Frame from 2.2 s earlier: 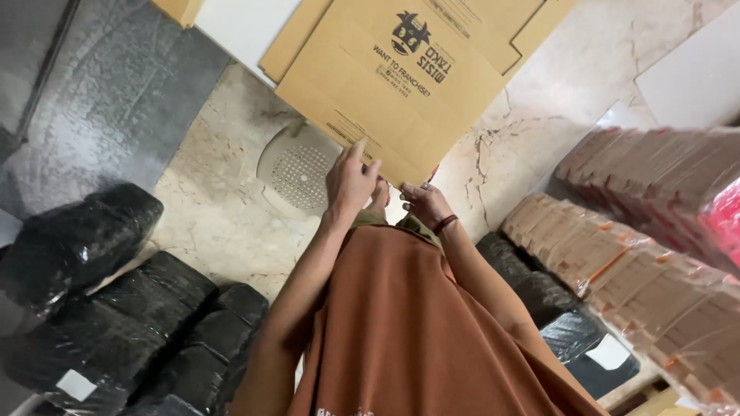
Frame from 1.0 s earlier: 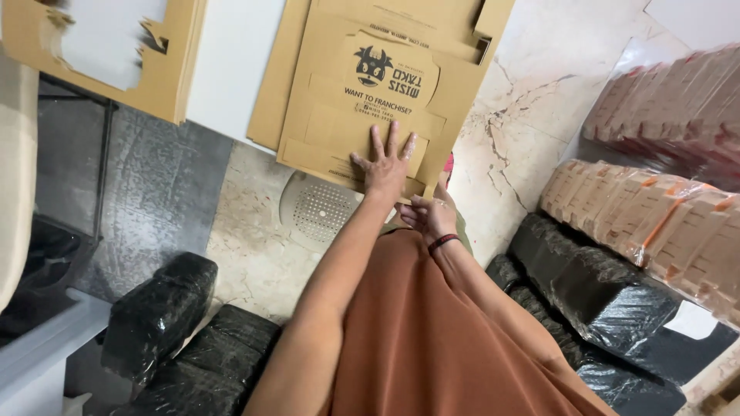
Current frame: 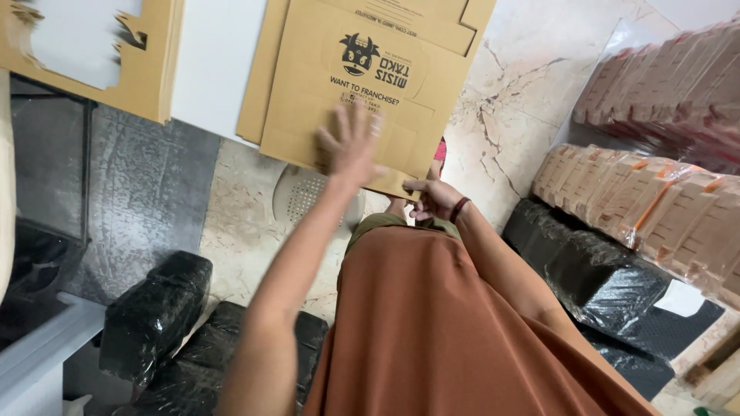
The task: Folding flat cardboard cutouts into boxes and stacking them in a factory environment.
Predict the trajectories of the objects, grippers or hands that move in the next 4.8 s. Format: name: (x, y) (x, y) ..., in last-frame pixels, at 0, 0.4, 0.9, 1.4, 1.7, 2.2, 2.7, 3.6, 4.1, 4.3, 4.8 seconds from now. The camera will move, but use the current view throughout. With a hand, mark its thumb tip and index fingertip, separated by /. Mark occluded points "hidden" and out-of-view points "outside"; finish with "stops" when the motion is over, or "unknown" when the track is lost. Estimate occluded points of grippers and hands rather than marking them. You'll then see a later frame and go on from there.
bunch of printed die-cut cardboard sheets: (376, 44) (371, 41) (379, 37) stops
left hand: (381, 170)/(372, 113) (393, 175)/(402, 120) (387, 153)/(392, 105) (386, 137)/(388, 93) (412, 114)/(393, 65) (411, 122)/(392, 67) (409, 120)/(399, 62) (409, 122)/(397, 63) (415, 120)/(398, 58) stops
right hand: (402, 184)/(408, 195) (396, 180)/(406, 187) (418, 154)/(418, 168) (426, 120)/(429, 125) (424, 128)/(430, 129) (417, 121)/(418, 134) (420, 120)/(416, 130) (422, 116)/(411, 134) (420, 108)/(413, 123) (420, 108)/(412, 123) (434, 102)/(426, 133)

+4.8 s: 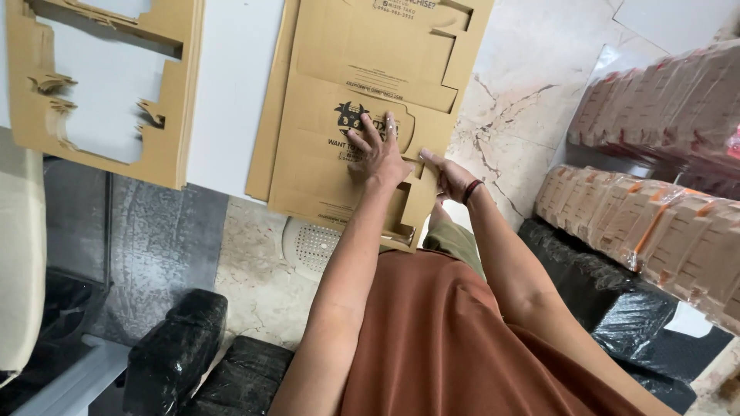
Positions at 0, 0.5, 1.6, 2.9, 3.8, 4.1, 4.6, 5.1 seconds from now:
bunch of printed die-cut cardboard sheets: (372, 95) (373, 92) (376, 92) (382, 76) (407, 94) (400, 101) (407, 104) (424, 136)
left hand: (409, 164)/(389, 117) (416, 162)/(387, 114) (382, 160)/(396, 127) (323, 57)/(292, 50) (376, 83)/(348, 81) (347, 76)/(311, 68) (351, 74)/(322, 71) (400, 150)/(385, 143)
right hand: (425, 149)/(421, 175) (414, 158)/(416, 172) (418, 147)/(418, 162) (442, 88)/(447, 98) (457, 119)/(449, 123) (460, 121)/(455, 126) (453, 138)/(448, 140) (486, 164)/(480, 167)

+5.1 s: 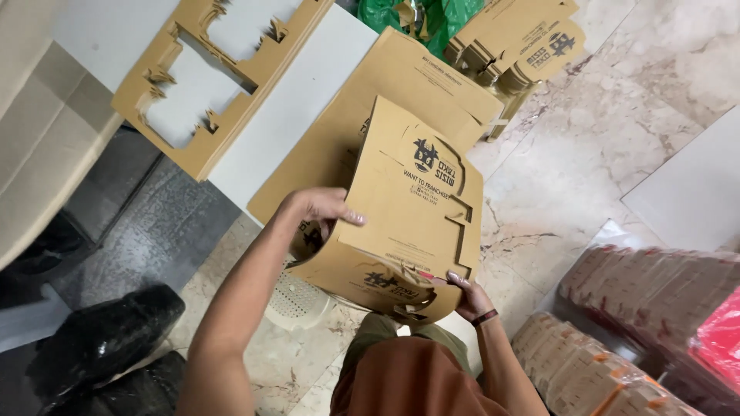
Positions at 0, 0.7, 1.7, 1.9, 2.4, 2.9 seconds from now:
bunch of printed die-cut cardboard sheets: (399, 225) (458, 218) (368, 181) (376, 192) (370, 205) (373, 209)
silver-lined cardboard box cutout: hidden hidden (319, 83) (319, 83) (322, 92) (267, 11)
left hand: (367, 224)/(363, 217) (364, 321)/(387, 298) (394, 241)/(398, 243) (398, 248)/(405, 243) (392, 257)/(405, 249) (390, 261)/(403, 251)
right hand: (447, 273)/(443, 274) (600, 223)/(570, 221) (319, 147)/(318, 130) (330, 77)/(344, 58) (343, 74)/(343, 67) outside

